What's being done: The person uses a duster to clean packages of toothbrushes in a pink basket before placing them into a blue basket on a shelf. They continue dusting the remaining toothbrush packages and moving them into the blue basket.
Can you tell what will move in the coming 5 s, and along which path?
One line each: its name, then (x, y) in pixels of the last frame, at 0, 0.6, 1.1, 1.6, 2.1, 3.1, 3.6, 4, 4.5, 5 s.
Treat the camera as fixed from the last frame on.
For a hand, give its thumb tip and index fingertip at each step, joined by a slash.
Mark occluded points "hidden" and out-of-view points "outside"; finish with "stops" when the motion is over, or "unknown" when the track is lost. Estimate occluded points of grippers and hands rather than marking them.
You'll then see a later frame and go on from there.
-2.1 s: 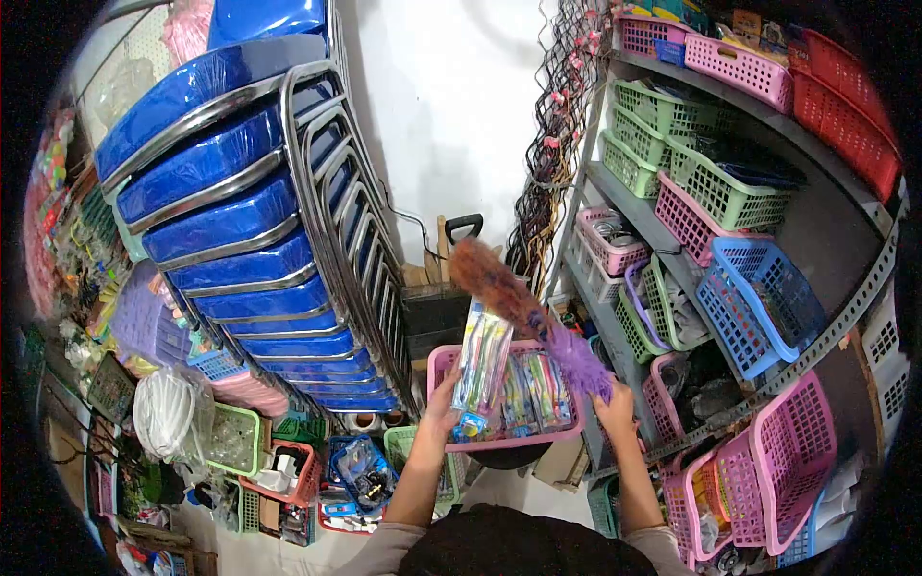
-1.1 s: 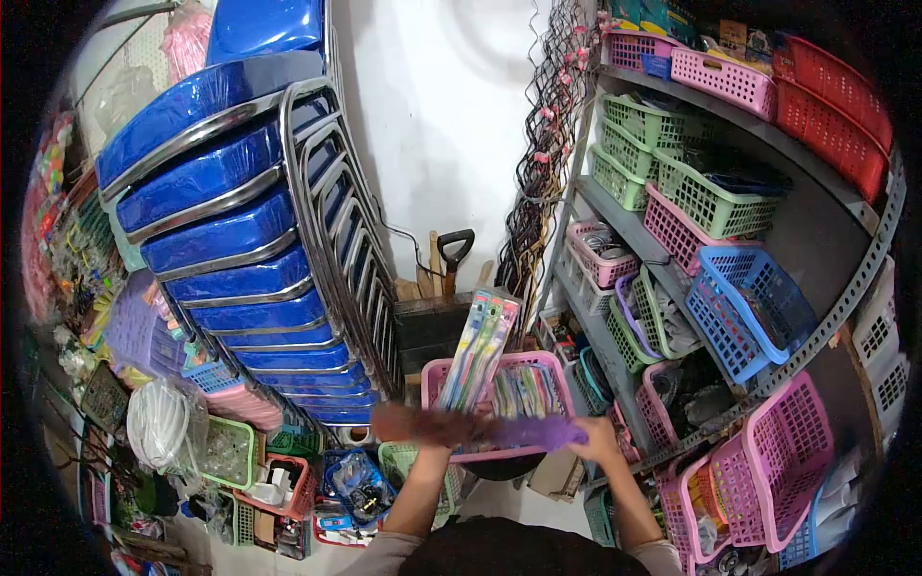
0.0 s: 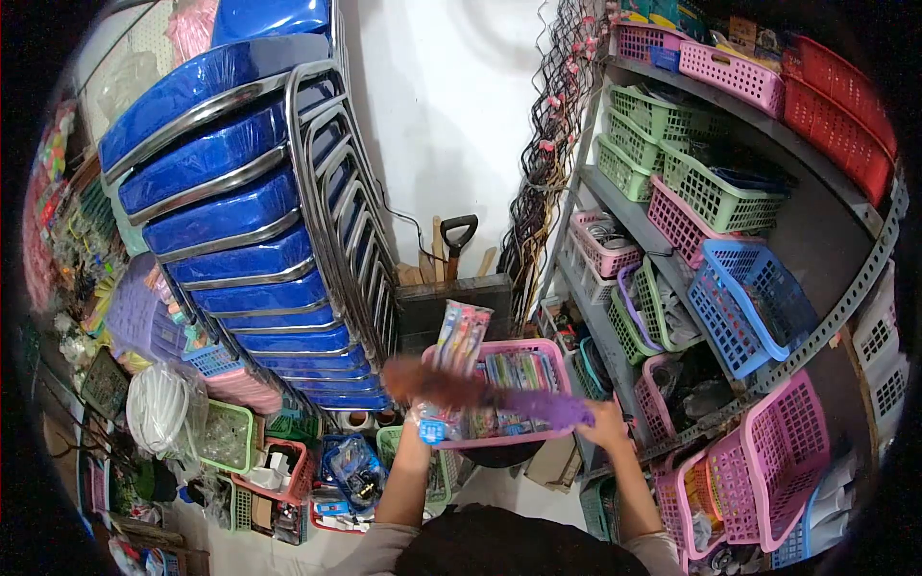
brown and purple feather duster: (490, 396) (506, 358) (512, 338) (491, 359) (517, 369) (572, 355) stops
blue plastic basket: (752, 307) (752, 307) (752, 307) (752, 307) (752, 307) (752, 307) (752, 307) (746, 302) (715, 311) (699, 319)
bunch of pink toothbrush packs: (452, 364) (454, 380) (459, 382) (459, 398) (483, 391) (672, 356) (759, 375) (772, 372) (763, 347) (692, 315)
left hand: (428, 359)/(451, 351) (434, 358)/(466, 348) (439, 362)/(473, 353) (448, 392)/(464, 391) (469, 395)/(479, 393) (653, 368)/(670, 363) (743, 358)/(752, 325) (740, 341)/(754, 317) (668, 367)/(676, 343) (634, 369)/(644, 356)
right hand: (576, 422)/(580, 403) (573, 417)/(582, 394) (570, 408)/(581, 390) (538, 422)/(545, 407) (523, 416)/(537, 415) (642, 409)/(678, 381) (744, 408)/(761, 392) (776, 405)/(781, 387) (772, 376)/(774, 356) (692, 336)/(697, 303)

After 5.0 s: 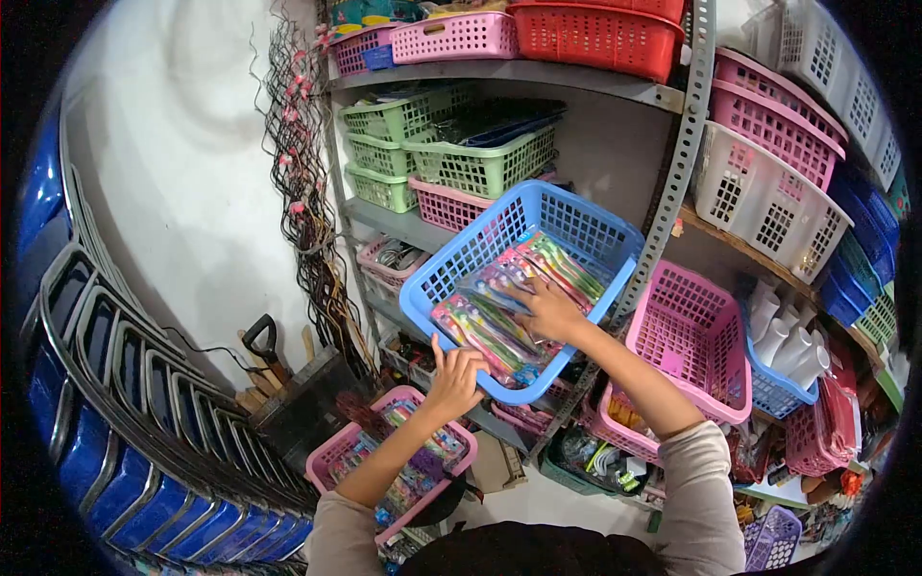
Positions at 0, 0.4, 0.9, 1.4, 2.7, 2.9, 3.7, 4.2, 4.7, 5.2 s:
brown and purple feather duster: (392, 438) (392, 438) (392, 438) (392, 438) (388, 432) (389, 432) (427, 446) (407, 456) (390, 459) (386, 469)
blue plastic basket: (521, 289) (522, 290) (529, 272) (556, 250) (570, 244) stops
bunch of pink toothbrush packs: (507, 300) (511, 299) (533, 286) (533, 286) hidden hidden hidden hidden hidden hidden
bunch of blue-green toothbrush packs: hidden hidden hidden hidden (382, 460) (386, 460) (386, 453) (338, 458) (329, 448) (322, 452)
left hand: (483, 383)/(482, 368) (483, 383)/(484, 369) (517, 348)/(507, 319) (538, 279)/(552, 250) (415, 476)/(398, 467) (413, 476)/(404, 477) (405, 471)/(388, 465) (338, 482)/(333, 465) (332, 481)/(322, 460) (316, 482)/(320, 468)
right hand: (519, 319)/(505, 285) (526, 343)/(504, 310) (523, 356)/(520, 322) (591, 295)/(580, 277) (440, 478)/(441, 456) (444, 477)/(445, 455) (487, 493)/(492, 485) (497, 467)/(501, 457) (494, 424)/(494, 414) (488, 419)/(484, 410)

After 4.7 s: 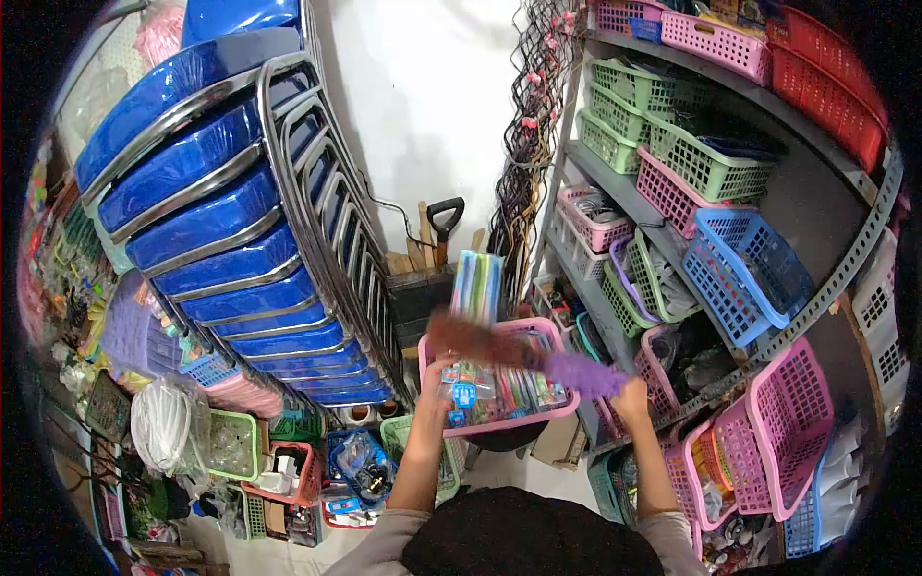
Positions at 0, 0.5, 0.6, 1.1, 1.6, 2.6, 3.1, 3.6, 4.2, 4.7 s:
brown and purple feather duster: (533, 359) (527, 362) (524, 381) (519, 382) (520, 370) (560, 298) (536, 324) (537, 335) (537, 314) (516, 345)
bunch of blue-green toothbrush packs: (470, 328) (468, 325) (468, 325) (472, 324) (476, 327) (476, 341) (480, 349) (477, 349) (475, 355) (469, 354)
left hand: (453, 356)/(455, 336) (445, 348)/(456, 338) (438, 344)/(448, 335) (444, 346)/(456, 338) (445, 348)/(460, 342) (467, 352)/(473, 340) (473, 382)/(474, 343) (438, 349)/(455, 340) (446, 353)/(461, 341) (441, 359)/(458, 349)

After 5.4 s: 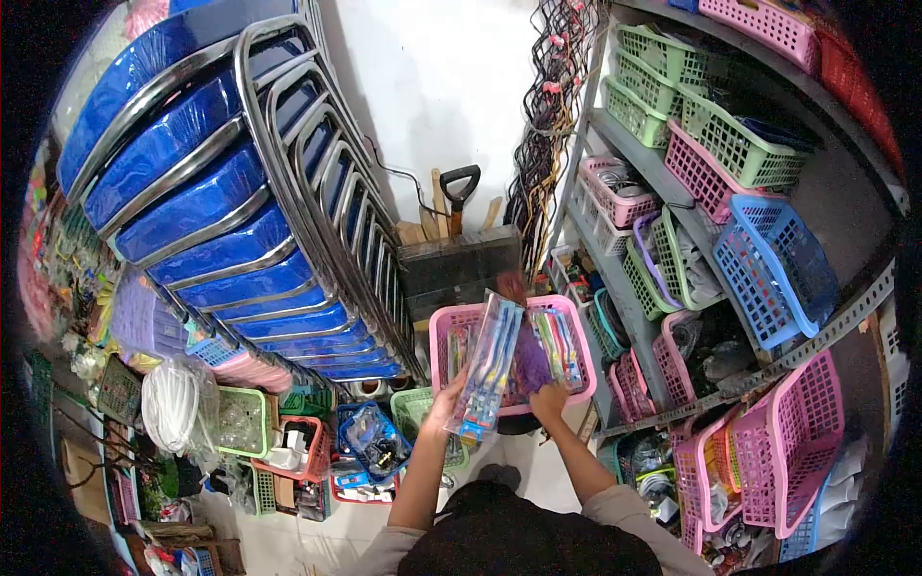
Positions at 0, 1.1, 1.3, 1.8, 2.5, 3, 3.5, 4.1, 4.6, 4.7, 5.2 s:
brown and purple feather duster: (526, 338) (550, 328) stops
blue plastic basket: (775, 271) (775, 271) (775, 271) (781, 264) (742, 277) (729, 284) (730, 283) (766, 260) (775, 264) stops
bunch of blue-green toothbrush packs: (486, 364) (793, 349) (836, 353) (850, 369) (841, 338) (778, 283) (857, 276) (857, 276) (857, 276) (857, 276) hidden
left hand: (466, 374)/(478, 363) (659, 340)/(663, 303) (714, 351)/(723, 311) (776, 323)/(796, 291) (699, 345)/(711, 322) (673, 352)/(685, 333) (679, 351)/(691, 330) (739, 302)/(754, 285) (773, 276)/(783, 265) (776, 278)/(785, 267) (690, 351)/(705, 325)
right hand: (531, 392)/(544, 393) (652, 372)/(696, 333) (697, 377)/(741, 348) (758, 403)/(782, 389) (774, 392)/(796, 373) (754, 308)/(764, 282) (724, 318)/(730, 306) (753, 326)/(773, 320) (785, 304)/(797, 296) (787, 303)/(799, 296) (704, 343)/(721, 327)

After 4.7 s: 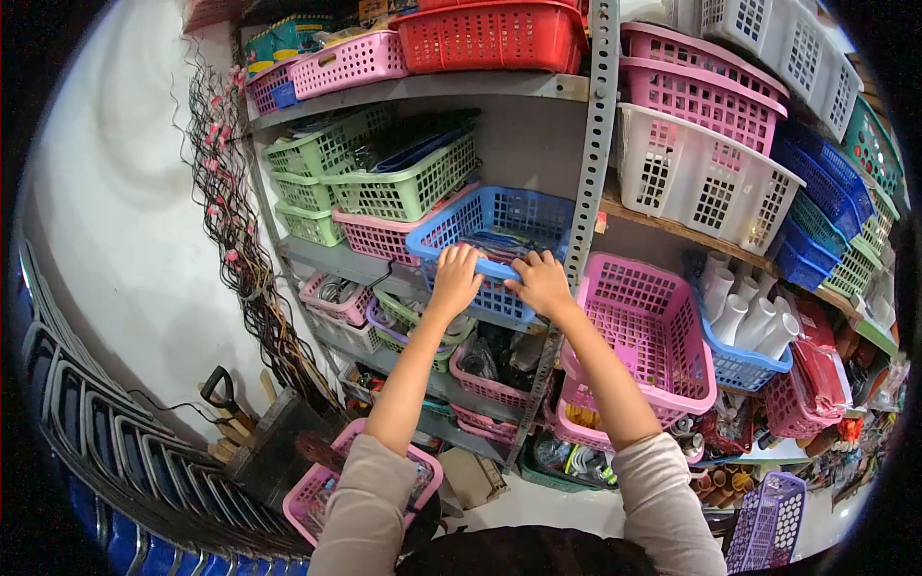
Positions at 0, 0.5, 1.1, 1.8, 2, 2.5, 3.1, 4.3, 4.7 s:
brown and purple feather duster: (334, 459) (334, 459) (334, 459) (323, 476) (321, 477) (310, 487) (311, 488) (319, 476) (314, 459)
bunch of clear toothbrush packs: hidden hidden (338, 522) (338, 522) (338, 522) (337, 522) (342, 523) (306, 495) (311, 497)
left hand: (482, 274)/(482, 259) (455, 397)/(447, 370) (386, 514)/(374, 505) (368, 535)/(341, 537) (369, 534)/(341, 534) (366, 538)/(340, 535) (354, 533)/(350, 534) (279, 522)/(291, 512) (284, 523)/(291, 510)
right hand: (507, 283)/(517, 266) (457, 383)/(459, 361) (392, 503)/(392, 481) (400, 511)/(400, 488) (401, 512)/(399, 488) (403, 516)/(396, 493) (401, 513)/(394, 494) (433, 444)/(424, 431) (428, 444)/(424, 430)

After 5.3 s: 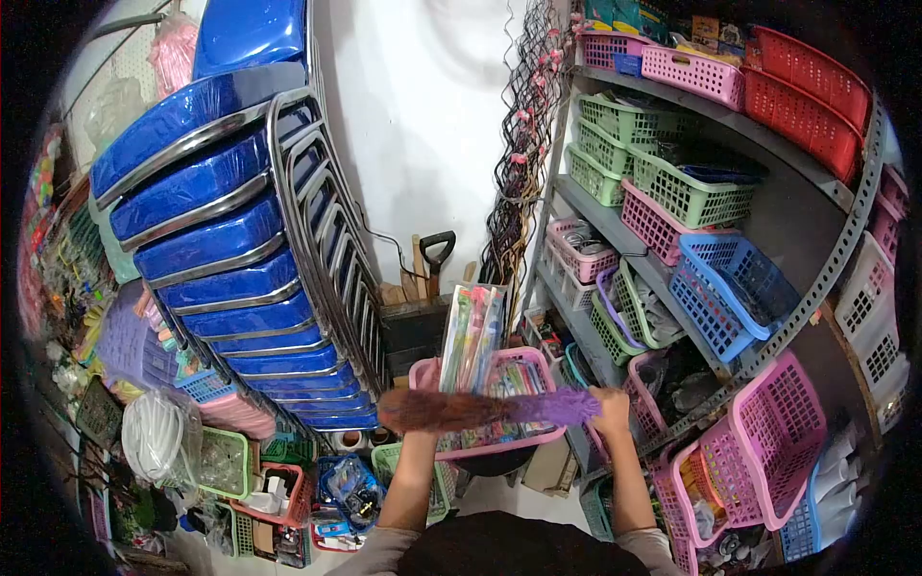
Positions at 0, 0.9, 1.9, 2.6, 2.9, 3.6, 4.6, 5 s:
brown and purple feather duster: (497, 410) (488, 414) (524, 337) (496, 370) (459, 438) (481, 371) (497, 367) (508, 364)
bunch of clear toothbrush packs: (468, 357) (468, 352) (454, 379) (455, 379) (454, 373) (449, 412) (489, 360) (570, 340)
left hand: (435, 365)/(453, 362) (451, 385)/(463, 380) (424, 369)/(445, 362) (424, 369)/(444, 365) (428, 367)/(450, 364) (433, 410)/(454, 416) (467, 349)/(490, 349) (548, 337)/(573, 336)
right hand: (589, 402)/(593, 391) (573, 415)/(574, 401) (582, 405)/(588, 396) (567, 416)/(570, 406) (544, 433)/(550, 415) (508, 426)/(514, 428) (501, 369)/(519, 347) (557, 377)/(586, 345)

